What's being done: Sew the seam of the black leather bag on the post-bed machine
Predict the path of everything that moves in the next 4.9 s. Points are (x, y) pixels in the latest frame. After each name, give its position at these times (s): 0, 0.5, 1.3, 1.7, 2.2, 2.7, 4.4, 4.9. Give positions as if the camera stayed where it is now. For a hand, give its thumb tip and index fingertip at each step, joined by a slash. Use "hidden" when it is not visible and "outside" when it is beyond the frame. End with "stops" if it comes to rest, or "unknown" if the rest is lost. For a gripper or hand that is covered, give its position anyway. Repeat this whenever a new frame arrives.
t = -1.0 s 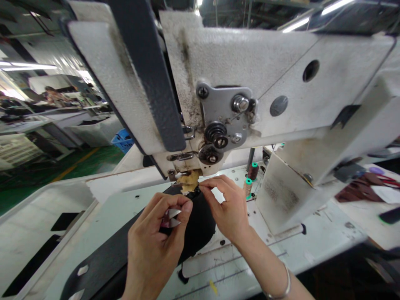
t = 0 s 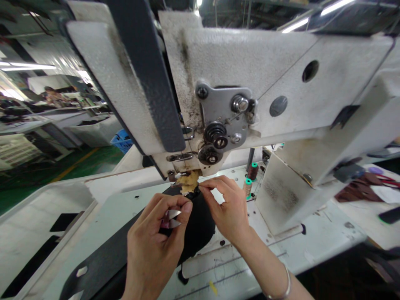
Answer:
purple-handled thread snips: (170, 218) (170, 219) (170, 199) (177, 196) (187, 198) (179, 200) hidden hidden
left hand: (188, 205)/(187, 209) (189, 206)/(187, 208) (189, 193)/(186, 189) (191, 189)/(189, 187) (189, 192)/(191, 187) (185, 193)/(188, 183) unknown
right hand: (204, 189)/(199, 188) (203, 189)/(199, 189) (201, 188)/(197, 189) (201, 188)/(196, 189) (203, 190)/(196, 186) (205, 190)/(200, 189) (216, 201)/(221, 200) (337, 223)/(341, 217)

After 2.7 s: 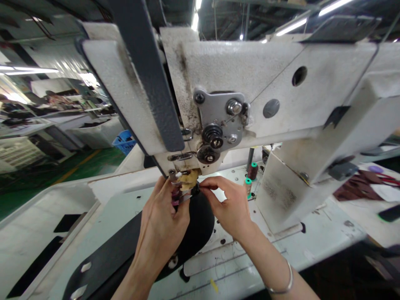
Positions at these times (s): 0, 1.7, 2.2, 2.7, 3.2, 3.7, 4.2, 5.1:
purple-handled thread snips: (180, 198) hidden hidden hidden (210, 283) (174, 273) (151, 238) (153, 238)
thin metal needle: hidden hidden hidden hidden (246, 259) (211, 249) (202, 185) (201, 186)
right hand: (205, 189)/(200, 188) (216, 199)/(220, 199) (334, 221)/(339, 215) (330, 206)/(331, 207) unknown

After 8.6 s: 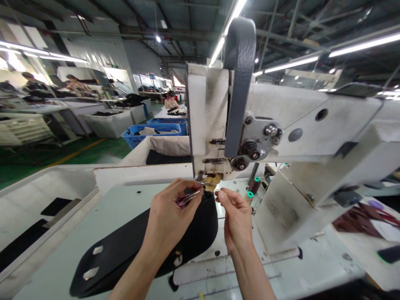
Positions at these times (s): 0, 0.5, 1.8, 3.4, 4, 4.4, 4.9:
purple-handled thread snips: (188, 197) (187, 199) (180, 213) hidden (201, 210) stops
thin metal needle: (216, 193) (216, 190) (211, 211) (220, 216) (224, 212) hidden hidden
left hand: (200, 191)/(198, 191) (195, 193)/(196, 191) (189, 203)/(193, 204) unknown
right hand: (220, 192)/(222, 191) (222, 192)/(216, 192) (206, 213)/(217, 205) (211, 213)/(219, 207) (216, 207)/(220, 197) (216, 201)/(217, 191) (215, 202)/(216, 191)

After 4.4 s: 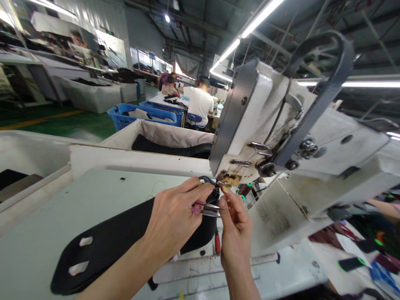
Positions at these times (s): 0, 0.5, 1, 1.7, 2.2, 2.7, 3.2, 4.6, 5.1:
purple-handled thread snips: (206, 208) (207, 209) (207, 209) (207, 209) (185, 201) (187, 202) (187, 202) (202, 208) (203, 209)
left hand: (193, 200)/(213, 194) (195, 200)/(212, 196) (195, 200)/(210, 199) (195, 203)/(212, 199) (197, 187)/(201, 188) (198, 188)/(203, 188) (199, 188)/(202, 189) (207, 192)/(212, 190) (208, 193)/(213, 193)
right hand: (222, 201)/(223, 191) (221, 202)/(223, 191) (220, 203)/(222, 191) (221, 202)/(221, 192) (220, 190)/(220, 196) (220, 191)/(219, 193) (218, 191)/(219, 194) (223, 194)/(223, 199) (223, 194)/(223, 199)

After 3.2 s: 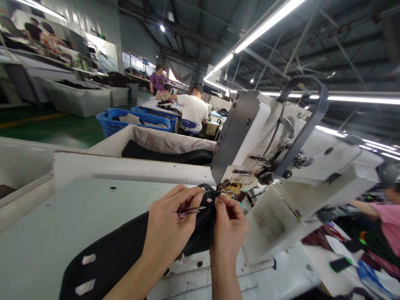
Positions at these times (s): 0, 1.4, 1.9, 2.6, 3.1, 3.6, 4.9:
purple-handled thread snips: (190, 211) (205, 216) (206, 217) (208, 215) (207, 215) (210, 216) (215, 256)
left hand: (201, 196)/(204, 197) (209, 200)/(213, 198) (210, 201)/(214, 201) (197, 208)/(213, 203) (197, 206)/(212, 202) (196, 209)/(212, 204) (193, 238)/(211, 220)
right hand: (219, 199)/(219, 202) (223, 202)/(223, 206) (223, 201)/(223, 206) (222, 204)/(221, 208) (221, 205)/(221, 208) (221, 205)/(221, 209) (230, 209)/(235, 207)

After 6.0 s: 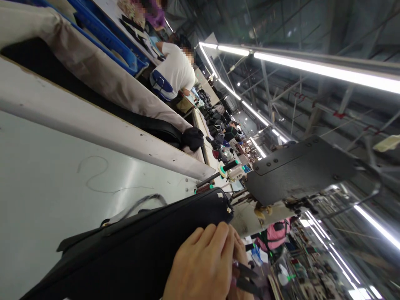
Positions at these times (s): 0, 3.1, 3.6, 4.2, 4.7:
purple-handled thread snips: (245, 278) hidden hidden (237, 284) outside
thin metal needle: hidden hidden hidden (252, 247) (256, 278)
left hand: (218, 252)/(232, 244) (224, 253)/(221, 245) (225, 265)/(221, 259) (248, 274)/(232, 261) (250, 286)/(234, 281)

